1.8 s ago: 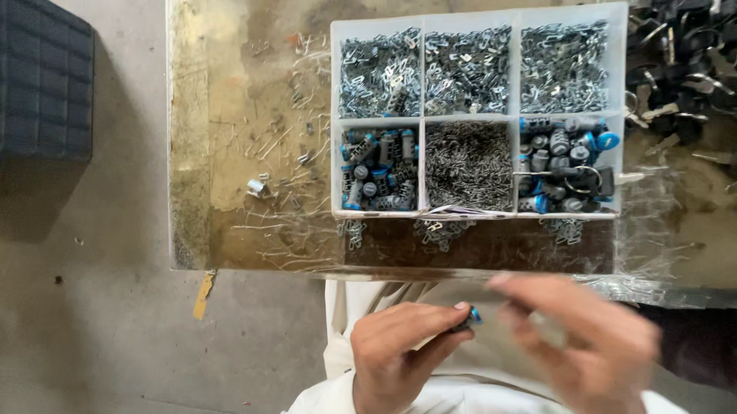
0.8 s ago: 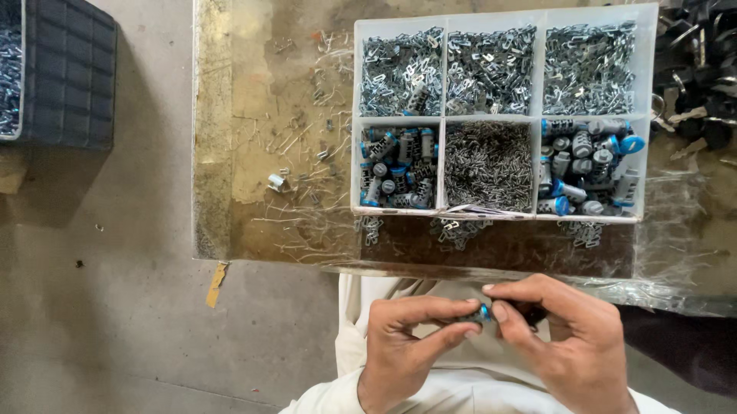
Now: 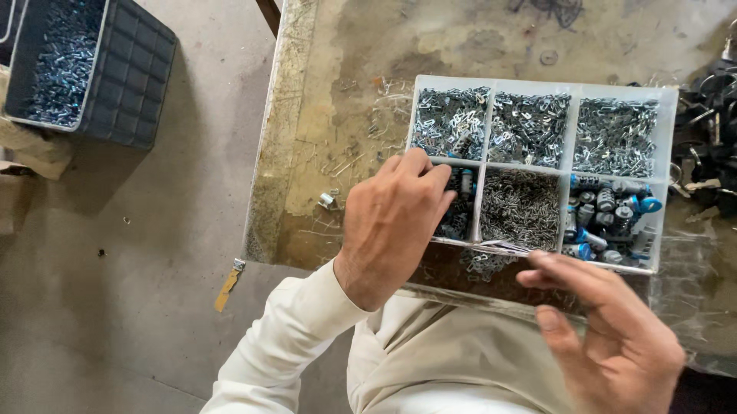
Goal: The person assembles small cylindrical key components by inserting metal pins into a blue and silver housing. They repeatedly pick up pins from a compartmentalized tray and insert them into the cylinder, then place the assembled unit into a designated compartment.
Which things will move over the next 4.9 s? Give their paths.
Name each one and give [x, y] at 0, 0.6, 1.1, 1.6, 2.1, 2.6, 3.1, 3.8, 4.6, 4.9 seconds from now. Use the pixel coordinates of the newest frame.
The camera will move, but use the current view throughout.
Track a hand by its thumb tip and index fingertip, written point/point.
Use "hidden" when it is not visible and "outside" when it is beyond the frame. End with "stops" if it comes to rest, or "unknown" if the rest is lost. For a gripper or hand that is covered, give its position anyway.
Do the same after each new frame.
blue-capped lock cylinder: hidden [509, 288] [529, 196] [536, 190] stops
left hand: [450, 193]/[442, 179] [499, 317]/[496, 260] [507, 226]/[524, 174] [524, 212]/[547, 167] [527, 220]/[549, 170] [524, 218]/[550, 171] [523, 221]/[554, 175] [521, 218]/[560, 177] [527, 224]/[553, 174] [521, 223]/[549, 175]
right hand: [540, 302]/[551, 255] [523, 308]/[530, 285] [553, 225]/[566, 190] [551, 227]/[560, 201] [555, 226]/[564, 210] [551, 232]/[563, 210] [552, 229]/[564, 212] [550, 230]/[564, 215] [551, 225]/[568, 203] [552, 239]/[561, 221]

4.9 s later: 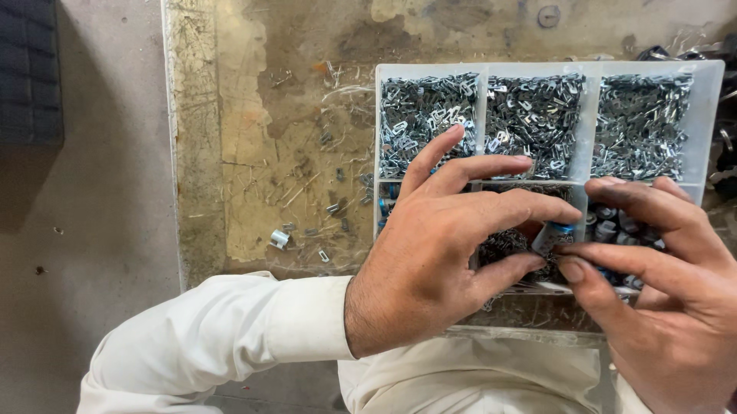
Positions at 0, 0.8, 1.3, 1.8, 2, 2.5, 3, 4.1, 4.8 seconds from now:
blue-capped lock cylinder: [553, 238] [546, 235] [544, 234] [553, 238] [556, 232] [559, 234] [555, 241] [566, 382] [522, 377]
left hand: [532, 272]/[571, 216] [537, 267]/[563, 208] [534, 273]/[564, 206] [534, 273]/[580, 214] [542, 267]/[588, 205] [543, 272]/[586, 209] [538, 273]/[586, 218] [568, 413]/[573, 358] [523, 404]/[521, 355]
right hand: [566, 266]/[577, 245] [571, 255]/[583, 249] [568, 254]/[585, 250] [568, 252]/[589, 252] [575, 252]/[587, 238] [576, 252]/[594, 233] [572, 248]/[589, 245] outside outside

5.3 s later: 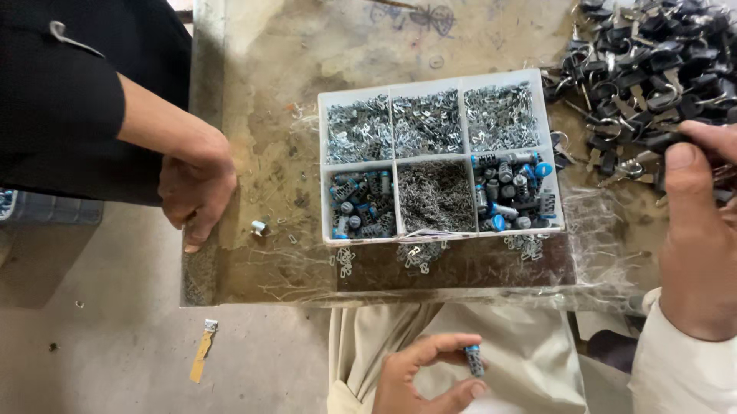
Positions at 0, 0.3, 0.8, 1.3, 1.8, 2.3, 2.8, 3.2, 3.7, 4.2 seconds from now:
blue-capped lock cylinder: [474, 361] [467, 359] [469, 353] [473, 349] [443, 332] [429, 324] [430, 322] [435, 325] [453, 329] [454, 333]
black-headed keys on a ring: [661, 145] [667, 184] [524, 207] [533, 213] [525, 216] stops
left hand: [483, 389]/[474, 342] [474, 384]/[468, 340] [476, 381]/[471, 339] [480, 375]/[474, 336] [452, 353]/[444, 313] [437, 348]/[429, 309] [437, 344]/[429, 305] [444, 348]/[434, 307] [459, 357]/[452, 308] [460, 358]/[455, 310]
right hand: [680, 173]/[679, 157] [671, 173]/[660, 174] [518, 203]/[513, 180] [516, 202]/[513, 184] [491, 289]/[484, 259] [473, 287]/[471, 262] [459, 312]/[457, 285] [468, 330]/[473, 312] [475, 338]/[479, 319] [469, 334]/[471, 313]

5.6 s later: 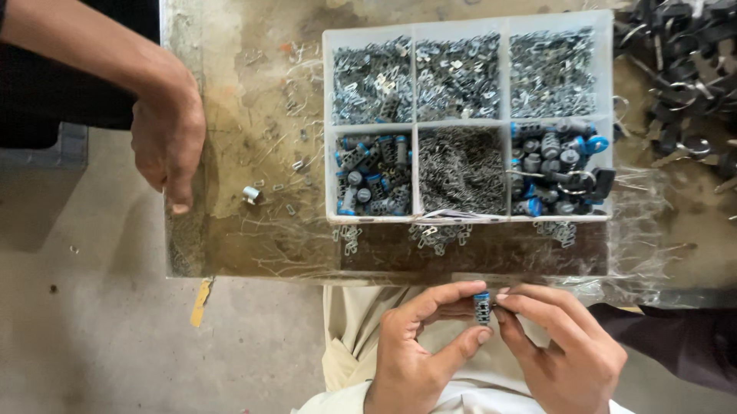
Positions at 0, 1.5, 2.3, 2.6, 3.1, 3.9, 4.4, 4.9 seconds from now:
blue-capped lock cylinder: [483, 308] [459, 299] [474, 303] [477, 305] [485, 310] [477, 300] [472, 300] [368, 286]
left hand: [486, 335]/[480, 287] [468, 326]/[459, 278] [480, 331]/[475, 279] [482, 331]/[477, 281] [491, 337]/[483, 289] [484, 328]/[475, 279] [475, 327]/[470, 280] [378, 308]/[363, 267]
right hand: [502, 310]/[513, 291] [499, 284]/[506, 274] [490, 316]/[499, 298] [507, 313]/[502, 293] [566, 281]/[573, 261] [510, 316]/[519, 292] [501, 311]/[496, 290] [389, 271]/[365, 237]

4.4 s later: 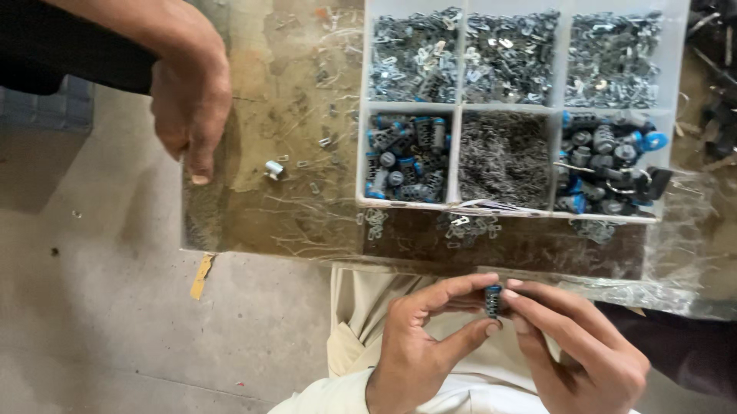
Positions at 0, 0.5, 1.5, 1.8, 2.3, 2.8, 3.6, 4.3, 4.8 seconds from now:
blue-capped lock cylinder: [493, 300] [384, 278] [400, 278] [440, 290] [439, 291] [395, 279] [445, 292] [464, 309] [469, 300]
black-headed keys on a ring: [632, 182] [632, 182] [632, 182] [632, 182] [632, 182] [632, 182] [632, 182] [615, 178] [537, 295]
left hand: [495, 328]/[491, 280] [395, 301]/[380, 259] [408, 302]/[395, 259] [448, 318]/[437, 270] [444, 319]/[438, 269] [403, 303]/[391, 259] [440, 312]/[444, 271] [466, 322]/[460, 295] [470, 319]/[466, 291]
right hand: [520, 314]/[518, 292] [408, 264]/[387, 228] [440, 293]/[439, 275] [466, 298]/[466, 278] [462, 305]/[456, 283] [434, 276]/[433, 261] [469, 294]/[466, 266] [628, 201]/[650, 185] [537, 290]/[532, 269]

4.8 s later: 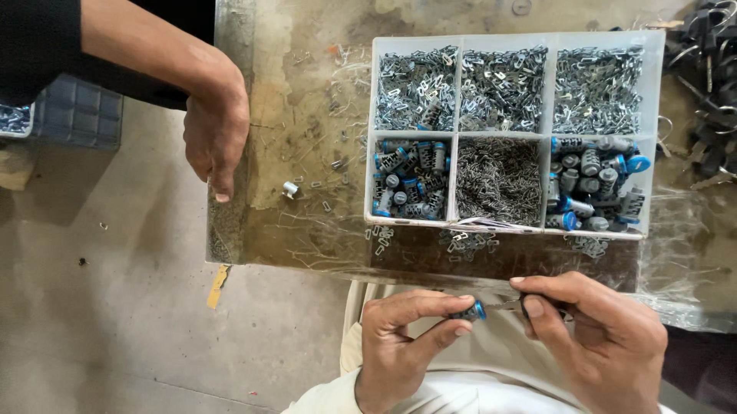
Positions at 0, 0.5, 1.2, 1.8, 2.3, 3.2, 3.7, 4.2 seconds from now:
black-headed keys on a ring: [536, 307] [488, 376] hidden hidden hidden hidden hidden hidden
blue-capped lock cylinder: hidden hidden [415, 176] [473, 182] [535, 138] [523, 144] stops
left hand: [470, 331]/[466, 304] [415, 277]/[403, 246] [435, 278]/[427, 241] [476, 215]/[464, 159] [522, 164]/[549, 109] [513, 173]/[536, 124] [522, 177]/[539, 120] [520, 182]/[536, 123]
right hand: [535, 302]/[530, 281] [475, 377]/[456, 358] [423, 181]/[424, 168] [524, 189]/[531, 150] [548, 171]/[558, 146] [535, 184]/[544, 159] [541, 188]/[550, 161] [553, 174]/[565, 161]

